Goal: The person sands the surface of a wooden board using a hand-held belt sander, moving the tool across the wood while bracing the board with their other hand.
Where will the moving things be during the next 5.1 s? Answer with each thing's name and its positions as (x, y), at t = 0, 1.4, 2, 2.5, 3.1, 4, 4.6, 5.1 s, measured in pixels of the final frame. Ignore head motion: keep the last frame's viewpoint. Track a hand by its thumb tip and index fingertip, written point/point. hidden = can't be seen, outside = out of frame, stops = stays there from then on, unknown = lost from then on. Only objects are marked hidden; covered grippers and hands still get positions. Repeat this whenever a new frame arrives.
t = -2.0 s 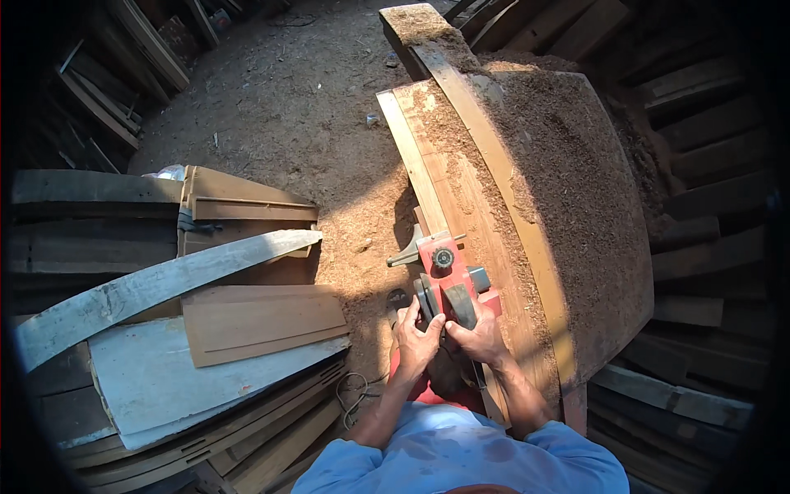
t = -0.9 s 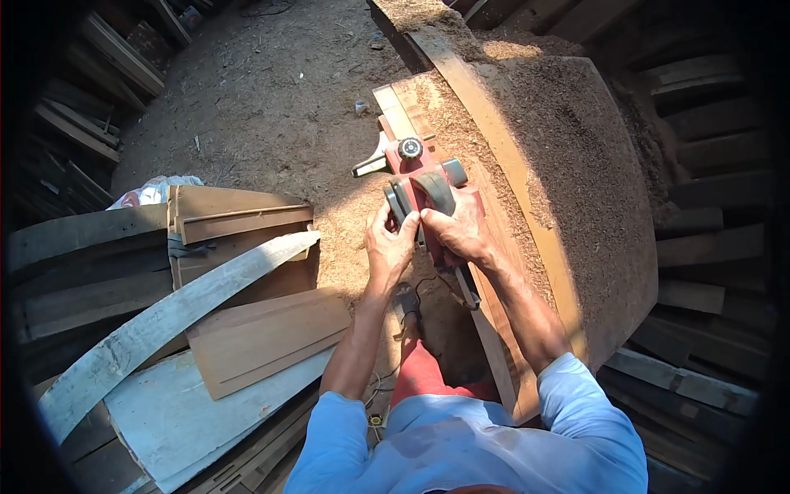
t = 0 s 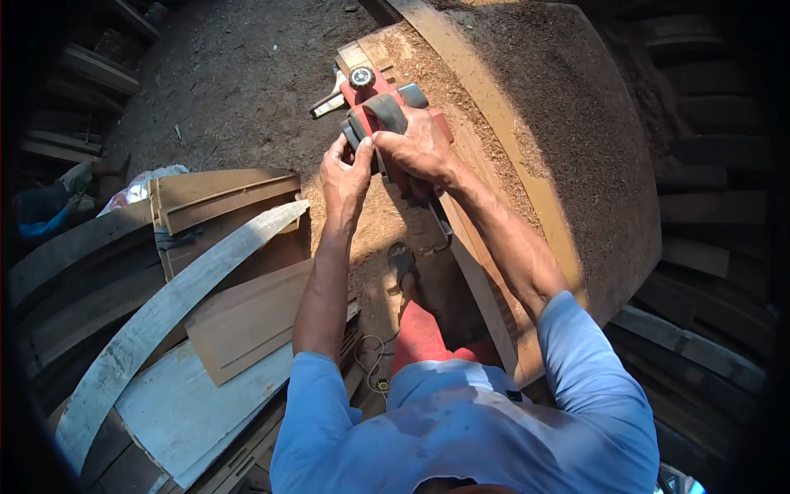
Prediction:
red electric hand planer: (380, 116) (362, 97) (394, 134) (484, 327) (412, 181) (492, 347) (483, 290) (582, 338)
left hand: (370, 142)/(364, 136) (354, 122)/(345, 115) (380, 159)/(370, 149) (470, 349)/(452, 330) (400, 206)/(390, 193) (479, 364)/(464, 347) (415, 278)/(405, 263) (477, 284)/(474, 289)
right hand: (378, 144)/(378, 135) (355, 114)/(360, 107) (387, 159)/(391, 147) (489, 368)/(488, 346) (408, 213)/(407, 194) (496, 386)/(496, 370) (484, 317)/(477, 289) (583, 362)/(582, 344)

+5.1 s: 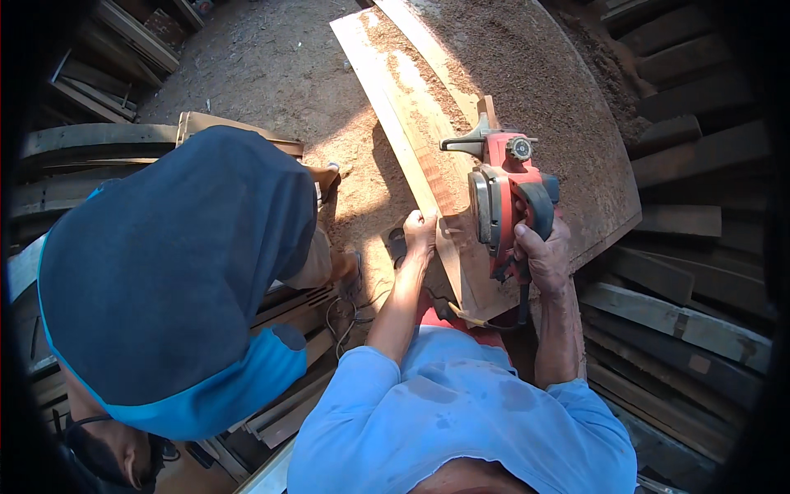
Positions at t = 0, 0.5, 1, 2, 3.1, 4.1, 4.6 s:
red electric hand planer: (511, 198) (523, 254) (477, 290) (452, 291) (397, 156) (345, 57) (329, 16)
left hand: (435, 210)/(434, 217) (469, 304)/(466, 310) (427, 320)/(419, 314) (442, 304)/(434, 291) (388, 173)/(384, 169) (338, 67)/(337, 69) (317, 27)/(319, 33)
right hand: (518, 226)/(517, 214) (525, 274)/(525, 261) (476, 317)/(477, 303) (450, 321)/(454, 308) (391, 177)/(399, 174) (338, 64)/(347, 69) (315, 18)/(324, 21)

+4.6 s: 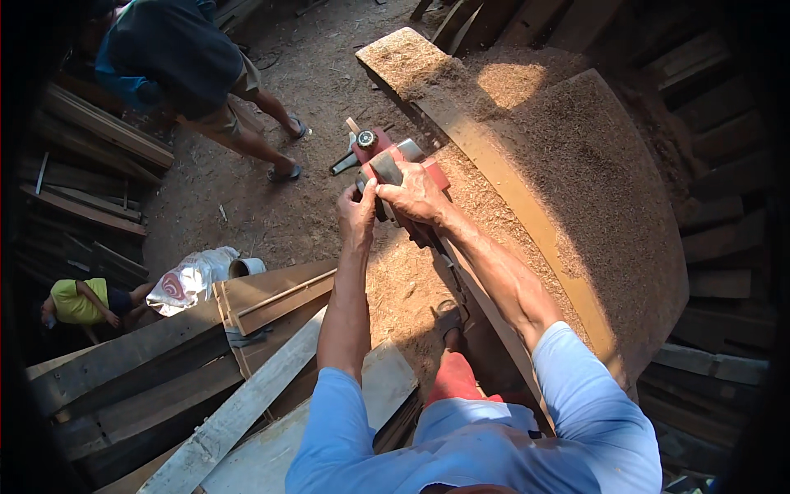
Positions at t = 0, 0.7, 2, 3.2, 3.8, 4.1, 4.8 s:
red electric hand planer: (388, 168) (458, 347) (517, 427) (543, 441) (536, 433) (537, 436) (524, 441)
left hand: (371, 183)/(371, 185) (439, 226)/(437, 225) (526, 381)/(524, 374) (539, 393)/(535, 391) (535, 409)/(527, 414) (576, 402)/(577, 390) (603, 386)/(621, 359)
right hand: (380, 193)/(386, 184) (442, 375)/(450, 362) (508, 428)/(512, 424) (537, 439)/(545, 430) (532, 437)/(537, 428) (534, 440)/(532, 440) (524, 442)/(524, 438)

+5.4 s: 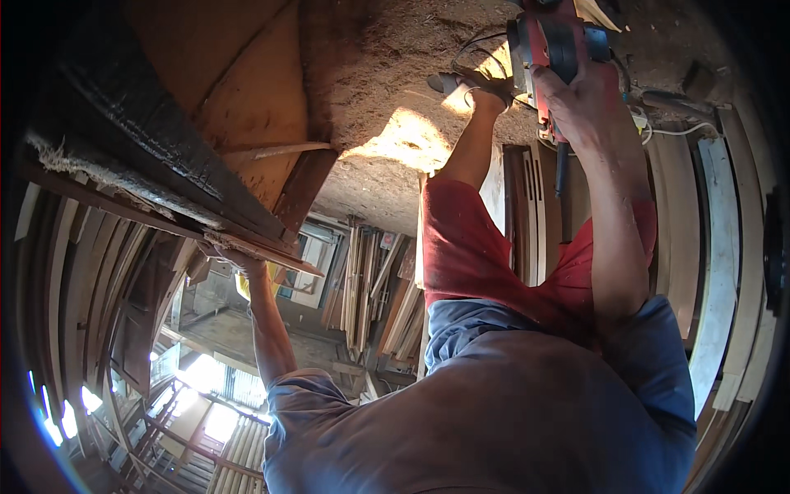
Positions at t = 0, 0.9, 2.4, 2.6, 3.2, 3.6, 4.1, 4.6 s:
red electric hand planer: (555, 52) (578, 29) (557, 28) (543, 26) (453, 76) (412, 144) (424, 45) outside
left hand: (242, 240)/(200, 239) (264, 242)/(214, 242) (268, 242)/(212, 241) (236, 239)/(207, 235) (236, 219)/(208, 223) (234, 212)/(206, 215) (241, 210)/(212, 213) (246, 219)/(211, 223)
right hand: (540, 67)/(562, 27) (564, 50)/(570, 36) (548, 42)/(554, 32) (533, 41)/(546, 19) (469, 102)/(468, 42) (439, 166)/(425, 116) (446, 74)/(442, 21) outside

